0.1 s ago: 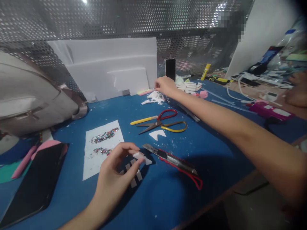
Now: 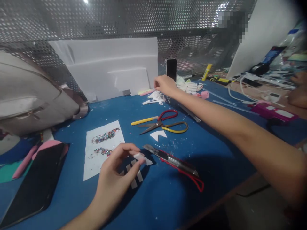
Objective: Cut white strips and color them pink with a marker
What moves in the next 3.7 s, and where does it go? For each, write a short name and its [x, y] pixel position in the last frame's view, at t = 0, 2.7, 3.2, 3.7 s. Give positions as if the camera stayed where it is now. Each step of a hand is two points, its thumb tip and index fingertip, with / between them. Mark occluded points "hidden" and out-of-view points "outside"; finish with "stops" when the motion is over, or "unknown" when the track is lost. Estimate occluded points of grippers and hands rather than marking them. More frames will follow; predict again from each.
wide white foam strip: [141, 158] [134, 147] [136, 145] [145, 157]
left hand: [142, 158]/[137, 152] [135, 147]/[130, 144] [135, 148]/[135, 143] [142, 161]/[144, 155]

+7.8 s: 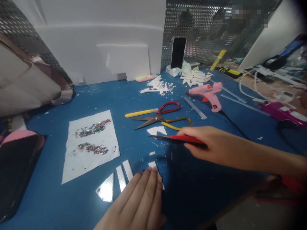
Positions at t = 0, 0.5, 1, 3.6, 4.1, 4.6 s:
red utility knife: [181, 139] [153, 138] [163, 76] hidden hidden [184, 177]
wide white foam strip: [156, 174] [157, 176] [157, 178] [154, 177] [160, 183] [159, 178]
left hand: [162, 207]/[162, 182] [163, 209]/[163, 183] [152, 209]/[156, 196] [147, 180]/[152, 170] [155, 201]/[172, 198] [147, 217]/[162, 198]
right hand: [187, 146]/[179, 143] [152, 151]/[151, 145] [161, 88]/[164, 87] unknown

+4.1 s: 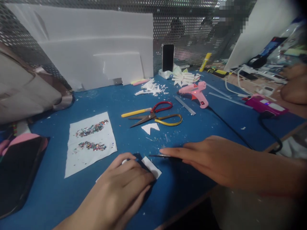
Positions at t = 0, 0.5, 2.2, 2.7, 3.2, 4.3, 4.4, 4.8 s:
red utility knife: hidden [174, 164] [183, 161] [172, 163] [179, 157] [186, 144] [186, 145] [185, 139]
left hand: [147, 182]/[161, 179] [141, 197]/[155, 183] [147, 198]/[156, 182] [137, 184]/[146, 176] [141, 165]/[145, 160] [148, 159]/[151, 164] [148, 159]/[152, 163] [154, 162]/[153, 169]

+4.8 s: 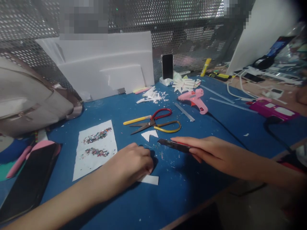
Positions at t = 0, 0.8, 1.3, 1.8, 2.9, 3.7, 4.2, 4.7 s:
red utility knife: [180, 147] [183, 131] [181, 133] [181, 131] [150, 133] [155, 128] [171, 111] [204, 95]
wide white foam strip: [149, 180] [147, 179] [147, 179] [147, 179] [132, 165] [127, 157] stops
white foam sheet with jagged edge: [123, 80] [123, 80] [123, 80] [123, 80] hidden [127, 78] [109, 64] [155, 177]
left hand: [151, 169]/[150, 176] [152, 99]/[151, 96] [162, 126]/[161, 129] [148, 96]/[147, 95] [131, 161]/[138, 166] [123, 72]/[120, 67] [92, 58]/[89, 55] [84, 166]/[89, 153]
right hand: [192, 150]/[174, 139] [186, 131]/[174, 123] [185, 134]/[173, 124] [186, 133]/[174, 123] [154, 130]/[147, 129] [158, 128]/[151, 128] [175, 108]/[167, 107] [206, 88]/[197, 89]

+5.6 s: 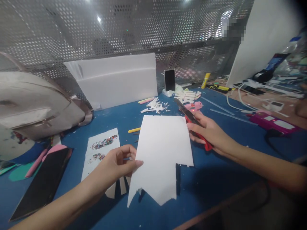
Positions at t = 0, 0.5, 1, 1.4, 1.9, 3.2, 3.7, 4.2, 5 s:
red utility knife: [192, 119] [172, 121] [169, 121] [163, 124] [181, 161] [179, 165] [182, 168] [194, 180] [198, 161]
white foam sheet with jagged edge: [162, 155] [161, 167] [166, 163] [152, 156] [156, 161] [155, 157] [154, 158] [155, 161] [155, 161]
left hand: [145, 160]/[137, 162] [150, 180]/[147, 186] [108, 153]/[111, 149] [150, 198]/[164, 182] [139, 149]/[156, 151] [147, 161]/[163, 159] [149, 161]/[165, 158] [149, 162]/[165, 160] [138, 172]/[147, 143]
right hand: [185, 125]/[187, 123] [167, 127]/[169, 124] [165, 125]/[165, 121] [168, 127]/[159, 120] [223, 179]/[181, 156] [201, 185]/[176, 157] [207, 192]/[177, 161] [225, 211]/[189, 173] [199, 169]/[199, 164]

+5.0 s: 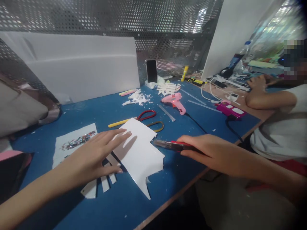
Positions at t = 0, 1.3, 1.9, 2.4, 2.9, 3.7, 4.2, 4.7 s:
red utility knife: [178, 146] [155, 147] [171, 152] [174, 158] [167, 159] [166, 161] [169, 165] [189, 139]
white foam sheet with jagged edge: [139, 152] [132, 159] [150, 143] [153, 146] [151, 144] stops
left hand: [122, 166]/[130, 135] [115, 172]/[128, 164] [134, 147]/[131, 130] [130, 149]/[142, 135] [135, 173]/[151, 164] [139, 172]/[152, 163] [138, 173]/[152, 163] [142, 180]/[151, 164]
right hand: [179, 154]/[179, 149] [151, 166]/[153, 153] [164, 175]/[167, 164] [194, 168]/[165, 158] [196, 171]/[163, 162] [197, 175]/[161, 159] [203, 184]/[163, 161] [196, 139]/[183, 131]

